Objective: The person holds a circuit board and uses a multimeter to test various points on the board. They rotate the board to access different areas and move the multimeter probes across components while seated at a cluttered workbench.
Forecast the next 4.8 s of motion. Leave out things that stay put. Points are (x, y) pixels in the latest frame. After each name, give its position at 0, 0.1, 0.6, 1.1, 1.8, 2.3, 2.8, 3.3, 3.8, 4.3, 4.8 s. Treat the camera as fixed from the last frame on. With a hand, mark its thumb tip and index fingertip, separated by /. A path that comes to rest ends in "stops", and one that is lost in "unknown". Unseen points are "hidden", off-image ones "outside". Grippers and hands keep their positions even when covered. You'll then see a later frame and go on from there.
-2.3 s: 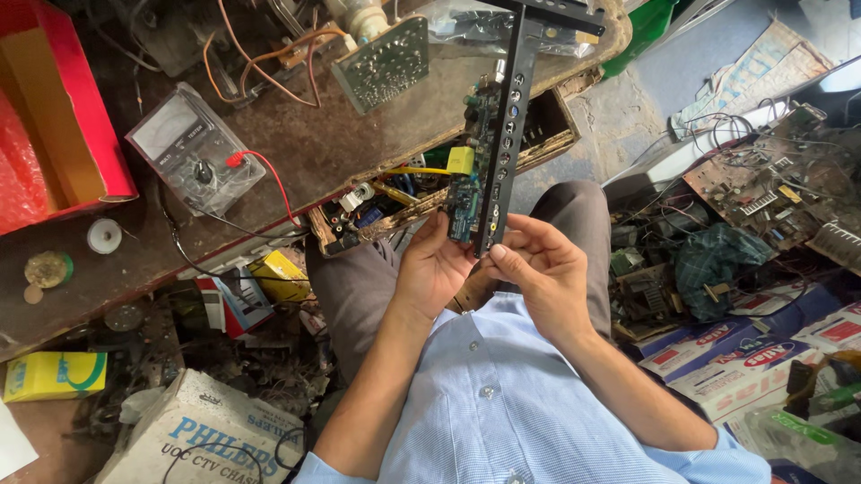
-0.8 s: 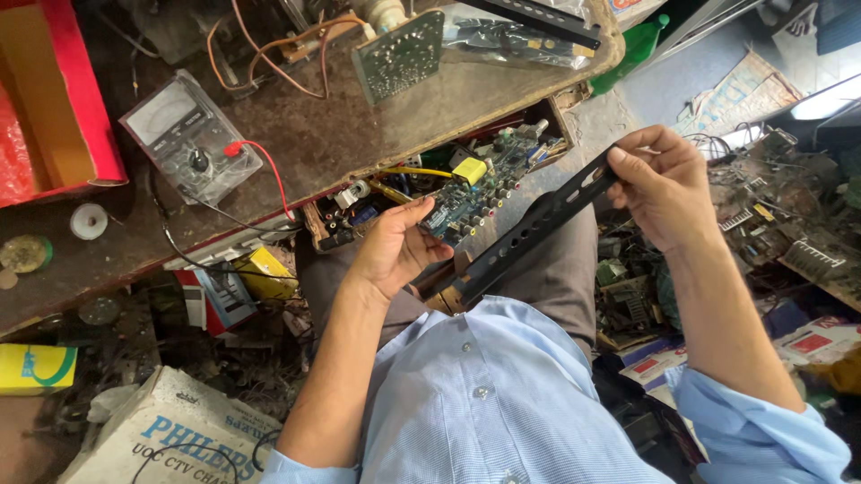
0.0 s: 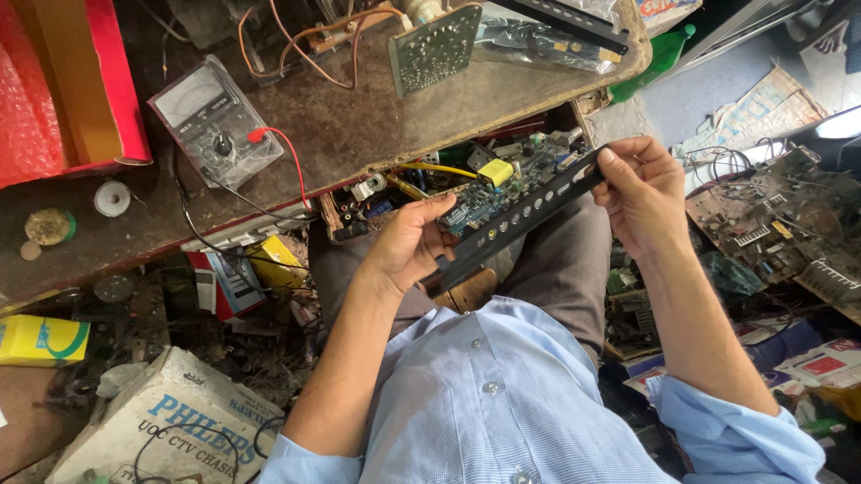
blue circuit board with yellow transformer: (511, 186) (510, 186) (500, 197) (498, 207) (512, 218) (553, 218) (529, 239) (508, 254) (519, 264) (496, 218) (454, 209)
long black bracket with port holes: (518, 219) (513, 220) (500, 229) (500, 228) (517, 258) (548, 263) (514, 283) (482, 284) (494, 296) (483, 247) (431, 234)
left hand: (448, 194)/(463, 204) (446, 199)/(464, 205) (435, 210)/(456, 212) (438, 220)/(464, 222) (450, 230)/(474, 229) (462, 220)/(470, 184) (515, 303)/(501, 225) (478, 307)/(490, 268) (484, 289)/(490, 231) (514, 287)/(486, 207) (466, 230)/(425, 183)
right hand: (610, 152)/(613, 151) (605, 154)/(610, 152) (592, 168)/(593, 161) (580, 172)/(590, 152) (556, 209)/(525, 180) (598, 234)/(577, 164) (542, 244)/(525, 227) (586, 253)/(541, 241) (568, 260)/(562, 235) (571, 232)/(571, 203) (525, 251)/(527, 208)

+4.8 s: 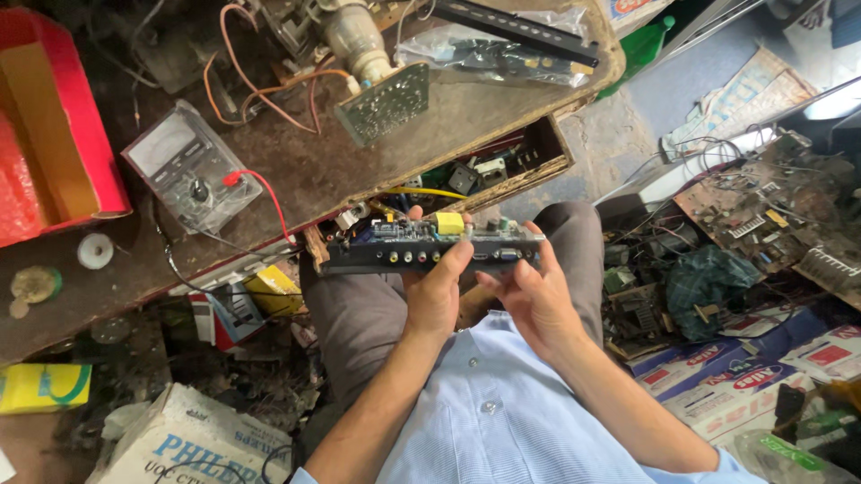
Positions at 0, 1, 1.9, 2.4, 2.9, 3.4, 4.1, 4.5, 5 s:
blue circuit board with yellow transformer: (451, 229) (403, 272) (329, 306) (311, 327) (314, 329) (322, 312) (319, 316) (306, 331) (302, 334)
long black bracket with port holes: (430, 254) (375, 314) (310, 351) (292, 371) (297, 372) (305, 353) (299, 355) (288, 375) (287, 373)
short black side bracket: (518, 59) (518, 59) (518, 59) (518, 59) (518, 59) (474, 70) (473, 67) (476, 65) (536, 63)
long black perforated metal bracket: (517, 30) (517, 30) outside outside stops
clear plastic bag: (498, 52) (498, 52) (498, 52) (483, 97) (487, 73) (485, 70) (491, 72) (470, 55) (498, 3)
left hand: (463, 249)/(421, 205) (407, 309)/(374, 227) (335, 337)/(295, 269) (313, 357)/(276, 295) (317, 359)/(281, 297) (326, 343)/(291, 274) (322, 345)/(286, 282) (311, 361)/(273, 299) (307, 363)/(263, 306)
right hand: (522, 266)/(522, 221) (580, 156)/(597, 108) outside (529, 91)/(493, 66) (539, 41)/outside (527, 152)/(519, 133) (540, 121)/(555, 90) (513, 86)/(505, 50) outside

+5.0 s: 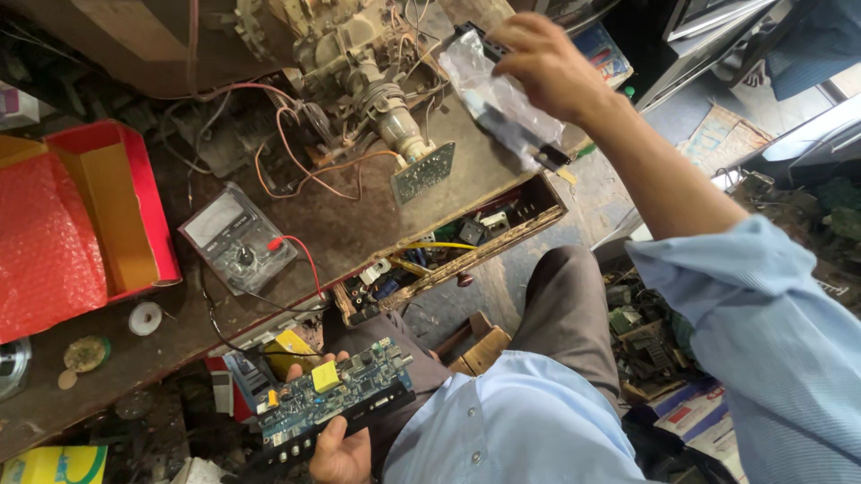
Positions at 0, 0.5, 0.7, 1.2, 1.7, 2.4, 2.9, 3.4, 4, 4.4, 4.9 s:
blue circuit board with yellow transformer: (334, 390) (348, 365) (368, 354) (387, 335) (398, 323) (406, 303) (416, 308) (419, 311) (412, 304) (426, 316) (428, 319)
long black bracket with port holes: (320, 430) (332, 405) (351, 398) (370, 375) (378, 364) (385, 344) (402, 358) (408, 362) (402, 333) (408, 337) (409, 340)
short black side bracket: (527, 138) (520, 138) (506, 127) (548, 223) (515, 240) (534, 240) (490, 256) (481, 255) (492, 287) (492, 317) (488, 330)
clear plastic bag: (498, 102) (507, 121) stops
thin yellow strip: (565, 176) (541, 168) (532, 165) (503, 148) stops
left hand: (340, 418)/(295, 366) (353, 392)/(317, 335) (375, 385)/(337, 322) (391, 367)/(354, 303) (403, 353)/(366, 288) (417, 332)/(372, 273) (440, 337)/(375, 272) (445, 345)/(378, 277) (392, 326)/(406, 278) (392, 320)/(444, 294) (392, 323)/(444, 292)
right hand: (513, 67)/(489, 70) (545, 176)/(559, 163) (533, 147)/(539, 146) (603, 242)/(611, 233) (542, 264)/(549, 254) (558, 284)/(561, 266) (520, 313)/(525, 295) (511, 322)/(513, 304) (503, 333)/(501, 319) (482, 346)/(518, 284) (494, 355)/(505, 298)

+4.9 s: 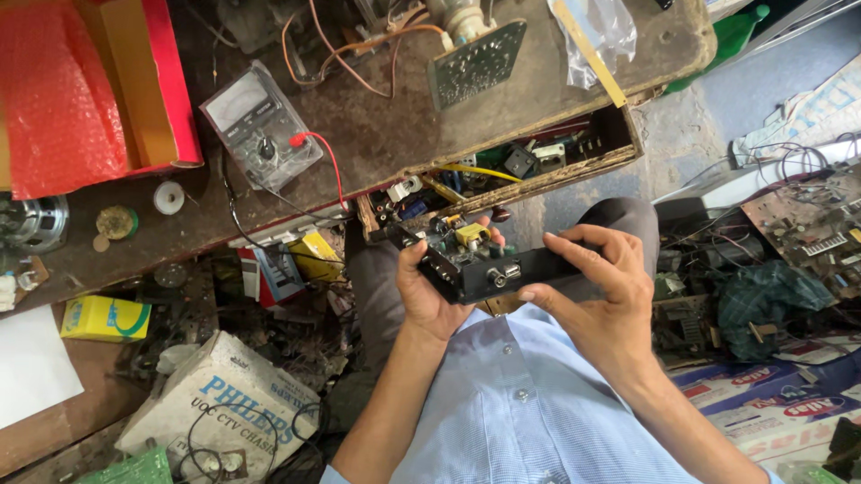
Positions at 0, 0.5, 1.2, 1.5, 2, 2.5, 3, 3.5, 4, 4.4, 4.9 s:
blue circuit board with yellow transformer: (457, 246) (456, 257) (448, 255) (447, 264) (461, 320) (433, 335) (342, 326) (354, 307) (415, 285) (446, 260) (442, 191)
long black bracket with port holes: (433, 265) (429, 281) (425, 269) (432, 276) (462, 341) (384, 346) (314, 351) (328, 338) (389, 328) (426, 302) (444, 226)
short black side bracket: (522, 270) (517, 290) (525, 267) (537, 273) (537, 349) (510, 385) (502, 144) (465, 53) stops
wooden drawer full of tools: (498, 172) (498, 172) (498, 172) (498, 172) (498, 172) (498, 172) (498, 172) (478, 176) (492, 182) (507, 199) (507, 199)
left hand: (418, 244)/(481, 221) (419, 256)/(484, 230) (417, 246)/(470, 235) (433, 259)/(455, 253) (461, 265)/(512, 273) (415, 292)/(455, 262) (325, 310)/(360, 271) (344, 337)/(343, 258) (428, 320)/(381, 231) (473, 292)/(414, 214) (416, 293)/(380, 209)
right hand: (523, 298)/(549, 239) (528, 316)/(542, 258) (529, 296)/(542, 246) (542, 296)/(538, 253) (557, 393)/(557, 339) (518, 443)/(518, 388) (508, 163)/(511, 129) (465, 205)/(474, 177) (487, 237)/(489, 211) (538, 290)/(522, 242) (515, 186)/(512, 151)

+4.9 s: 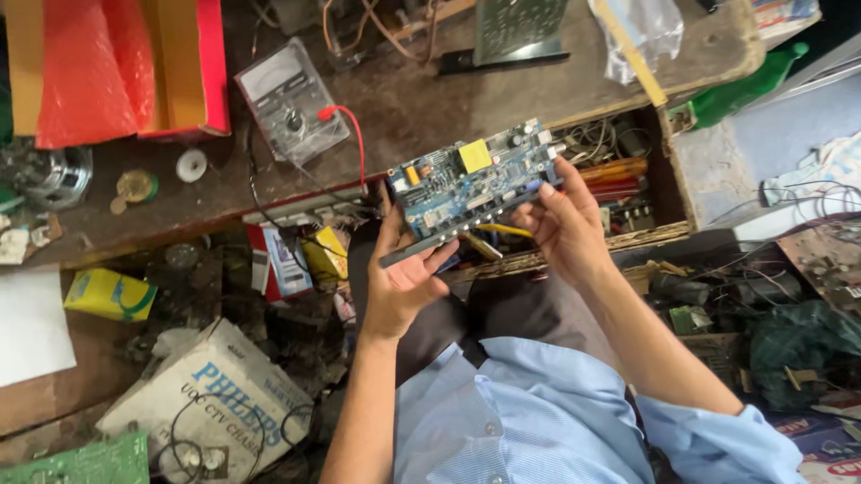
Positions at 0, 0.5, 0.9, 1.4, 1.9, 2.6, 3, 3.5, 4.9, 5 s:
blue circuit board with yellow transformer: (474, 180) (470, 200) (468, 203) (472, 116) stops
long black bracket with port holes: (471, 221) (471, 231) (501, 251) (643, 328) (627, 242) (500, 233) (498, 230) (442, 255) (567, 252) (634, 237)
short black side bracket: (500, 60) (500, 60) (500, 60) (500, 60) (500, 60) (500, 60) (500, 60) hidden (581, 258) (627, 232)
left hand: (438, 280)/(407, 194) (406, 235)/(423, 234) (409, 242)/(417, 223) (409, 149)/(413, 152) (428, 219)/(433, 207) (432, 215)/(456, 228) (420, 226)/(436, 234) (375, 263)/(396, 267) (538, 199)/(544, 201) (555, 159)/(549, 163)
right hand: (548, 189)/(547, 155) (542, 193)/(529, 172) (545, 214)/(536, 181) (672, 251)/(658, 230) (697, 200)/(718, 187) (592, 219)/(578, 223) (599, 178)/(616, 159) (521, 41)/(508, 5) (636, 294)/(625, 269) (675, 276)/(670, 249)

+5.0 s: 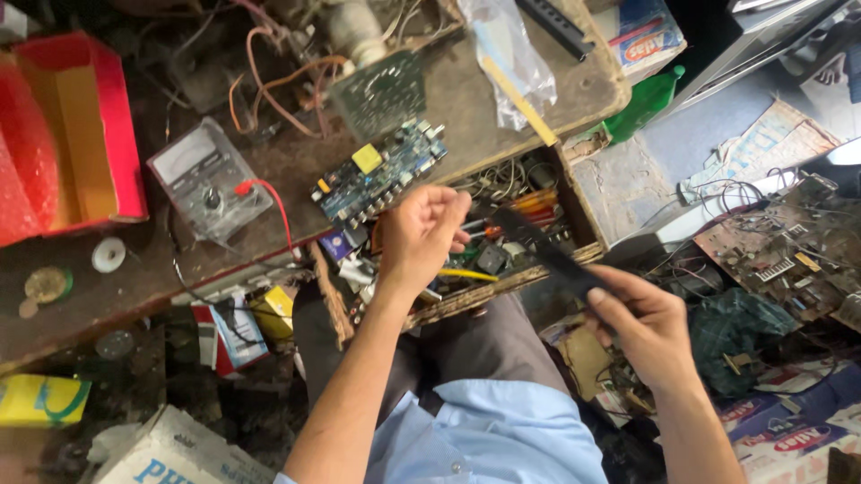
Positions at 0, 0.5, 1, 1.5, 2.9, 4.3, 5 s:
blue circuit board with yellow transformer: (379, 175) (379, 175) (379, 175) (379, 175) (379, 175) (403, 216) (376, 163)
long black bracket with port holes: (554, 262) (575, 190) (533, 107) hidden hidden hidden hidden
short black side bracket: (552, 255) (580, 175) (534, 98) (518, 73) (512, 107) stops
clear plastic bag: (511, 60) (518, 24) (538, 43) (518, 64) (518, 105) stops
thin yellow strip: (519, 101) (508, 84) hidden hidden hidden hidden hidden
left hand: (467, 203)/(464, 205) (513, 101)/(498, 107) (539, 138)/(530, 136) (540, 145)/(530, 142) (421, 201)/(369, 142) (341, 239)/(347, 223) (317, 159)/(308, 167)
right hand: (594, 294)/(586, 268) (611, 217)/(610, 196) (552, 148)/(563, 121) (556, 154)/(594, 126) (584, 171)/(599, 152) (465, 193)/(441, 196) (476, 20)/(493, 20)

